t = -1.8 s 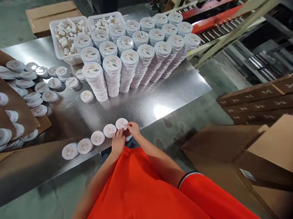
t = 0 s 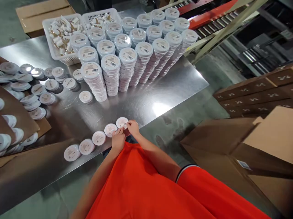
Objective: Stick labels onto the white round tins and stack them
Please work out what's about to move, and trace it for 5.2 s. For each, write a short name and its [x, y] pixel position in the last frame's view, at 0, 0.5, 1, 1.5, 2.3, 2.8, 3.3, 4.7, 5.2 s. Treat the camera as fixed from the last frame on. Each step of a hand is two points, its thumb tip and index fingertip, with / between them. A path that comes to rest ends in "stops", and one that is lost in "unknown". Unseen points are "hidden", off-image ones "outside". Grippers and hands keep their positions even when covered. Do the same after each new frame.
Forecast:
strip of barcode labels: hidden hidden hidden hidden [120, 140] [111, 141] hidden [108, 143] [102, 144]
left hand: [124, 137]/[125, 136] [124, 137]/[125, 136] [124, 137]/[125, 135] [124, 137]/[125, 136] [115, 135]/[115, 139] [113, 141]/[112, 140] unknown
right hand: [128, 124]/[126, 126] [128, 123]/[127, 126] [127, 124]/[126, 126] [126, 123]/[127, 123] [127, 122]/[126, 120] [112, 141]/[113, 138] [114, 133]/[115, 135] [109, 132]/[109, 133] [103, 145]/[103, 143]

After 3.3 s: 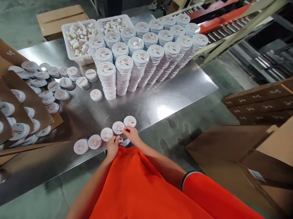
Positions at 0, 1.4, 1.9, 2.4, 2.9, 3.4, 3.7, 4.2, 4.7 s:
strip of barcode labels: hidden [117, 139] [111, 139] [113, 147] [111, 147] [109, 147] [107, 146] [99, 148] [99, 155]
right hand: [123, 130]/[123, 132] [118, 129]/[117, 130] [112, 140]/[112, 138] [113, 131]/[113, 133] [111, 132]/[112, 133] [110, 131]/[113, 128] [107, 134]/[106, 133] [100, 148]/[100, 146] [99, 142]/[99, 144]

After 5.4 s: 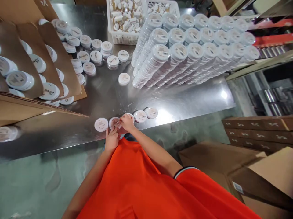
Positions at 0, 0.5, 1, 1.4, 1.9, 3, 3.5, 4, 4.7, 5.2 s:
white round tin: [101, 125] [101, 125] [101, 125] [101, 125] [101, 125] [101, 125] [101, 125] [101, 124] [131, 118] [139, 120]
strip of barcode labels: [122, 136] [120, 135] [119, 134] [111, 130] [109, 135] hidden hidden [99, 146] [106, 143] [121, 140]
left hand: [118, 135]/[120, 137] [118, 135]/[120, 137] [116, 131]/[118, 135] [112, 131]/[111, 132] [106, 131]/[107, 138] [106, 136]/[107, 139] [105, 136]/[105, 141] [91, 147]/[94, 150] [102, 141]/[103, 142] [119, 137]/[117, 142]
right hand: [119, 121]/[119, 121] [120, 120]/[121, 119] [118, 123]/[116, 122] [112, 132]/[112, 129] [108, 129]/[108, 129] [105, 123]/[106, 123] [106, 120]/[106, 121] [102, 130]/[101, 120] [126, 126]/[128, 115] [143, 119]/[143, 111]

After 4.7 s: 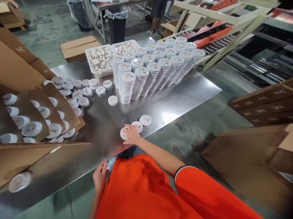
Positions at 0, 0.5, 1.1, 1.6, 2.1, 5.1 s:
white round tin: [137, 127] [136, 124] [131, 128] [129, 132] [129, 132] [194, 79]
strip of barcode labels: [110, 165] [123, 156] [124, 151] [125, 141] [125, 141] hidden
left hand: [105, 164]/[107, 164] [119, 154]/[119, 160] [120, 145]/[119, 145] [119, 132]/[122, 133] [116, 133]/[121, 134] unknown
right hand: [125, 141]/[124, 131] [139, 130]/[137, 123] [133, 136]/[131, 127] [132, 129]/[134, 122] [134, 128]/[132, 124] [183, 90]/[188, 88]

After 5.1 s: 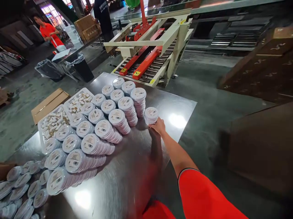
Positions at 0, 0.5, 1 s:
white round tin: [151, 114] [151, 112] [144, 118]
right hand: [150, 125]/[154, 118] [148, 123]/[153, 117] [125, 161]/[127, 157]

